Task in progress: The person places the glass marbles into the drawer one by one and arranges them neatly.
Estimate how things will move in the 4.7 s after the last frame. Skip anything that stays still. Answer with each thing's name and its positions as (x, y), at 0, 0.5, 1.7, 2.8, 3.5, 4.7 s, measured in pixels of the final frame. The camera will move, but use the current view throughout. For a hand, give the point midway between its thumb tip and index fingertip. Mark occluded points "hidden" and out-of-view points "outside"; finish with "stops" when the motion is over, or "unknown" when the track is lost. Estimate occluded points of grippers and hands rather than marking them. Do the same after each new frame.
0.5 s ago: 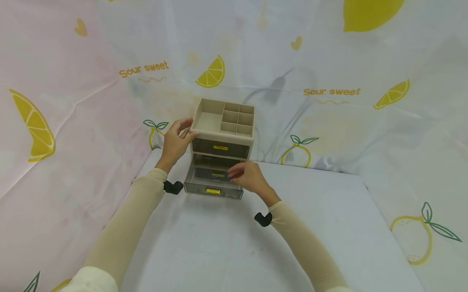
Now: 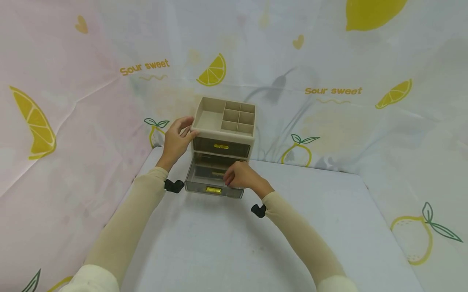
translucent gray drawer with yellow handle: (214, 182) (214, 182) (214, 182) (215, 180) (216, 175) (218, 165)
right hand: (222, 184) (223, 187) (218, 172) (206, 197) (208, 186) (212, 167)

